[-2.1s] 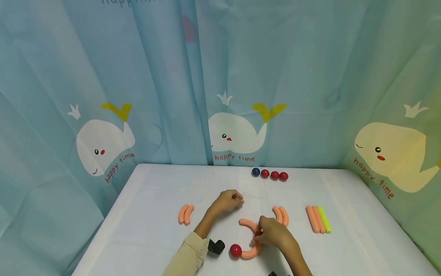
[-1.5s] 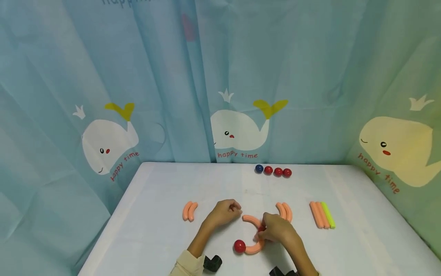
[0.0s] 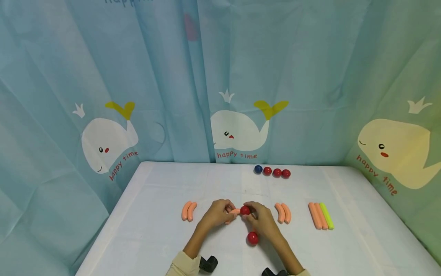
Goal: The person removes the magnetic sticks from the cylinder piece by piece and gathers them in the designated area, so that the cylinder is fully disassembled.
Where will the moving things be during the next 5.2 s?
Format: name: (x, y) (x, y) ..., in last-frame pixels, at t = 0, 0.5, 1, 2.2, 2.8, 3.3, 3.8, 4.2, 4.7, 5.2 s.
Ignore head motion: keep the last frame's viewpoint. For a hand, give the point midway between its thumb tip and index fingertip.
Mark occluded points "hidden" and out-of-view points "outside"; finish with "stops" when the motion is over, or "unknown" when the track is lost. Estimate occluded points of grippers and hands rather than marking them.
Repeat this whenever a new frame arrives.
curved peach magnetic stick: (233, 212) (233, 212) (233, 214) (199, 197) (177, 206) (178, 208) stops
left hand: (245, 214) (245, 214) (245, 215) (211, 198) (186, 204) (187, 202) (191, 202) (189, 201) (194, 193) (222, 197)
right hand: (252, 211) (252, 211) (253, 211) (252, 210) (252, 210) (252, 210) (252, 210) (252, 210) (254, 211) (260, 220)

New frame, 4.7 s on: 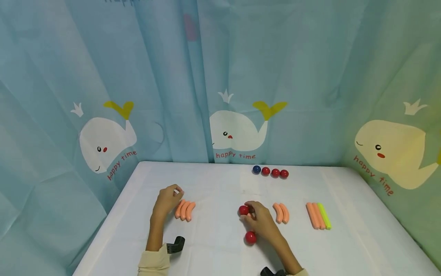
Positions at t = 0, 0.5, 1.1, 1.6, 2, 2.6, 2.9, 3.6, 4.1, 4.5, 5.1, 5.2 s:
red magnetic ball: (243, 210) (243, 211) (237, 215) (236, 214) (236, 215) (229, 211) (230, 207) (242, 177) (246, 169) stops
left hand: (192, 193) (221, 197) (244, 214) (247, 215) (247, 216) (239, 211) (240, 208) (252, 178) (256, 170) stops
right hand: (252, 211) (259, 220) (253, 218) stops

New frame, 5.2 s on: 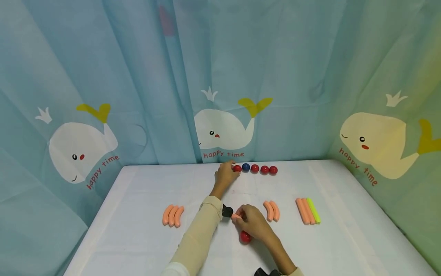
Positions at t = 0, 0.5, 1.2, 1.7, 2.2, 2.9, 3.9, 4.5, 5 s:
red magnetic ball: (245, 237) (245, 237) (246, 237) (246, 237) (245, 236) (240, 235) (229, 223) (223, 217) (223, 217)
left hand: (246, 168) (245, 168) (243, 170) (243, 170) (235, 179) (232, 208) (231, 214) (234, 218) (233, 218)
right hand: (243, 218) (242, 218) (243, 218) (243, 218) (246, 219) (248, 216) (252, 209) (250, 211) (243, 218)

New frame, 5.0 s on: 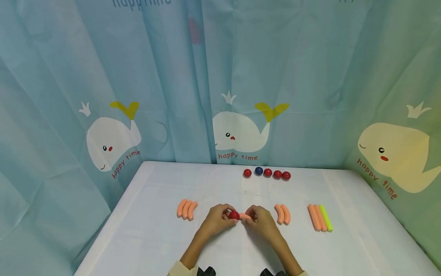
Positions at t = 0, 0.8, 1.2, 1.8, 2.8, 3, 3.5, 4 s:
red magnetic ball: (234, 215) (233, 215) (230, 212) (230, 208) (236, 177) (236, 174) stops
left hand: (244, 217) (245, 216) (242, 214) (241, 209) (247, 179) (246, 175) stops

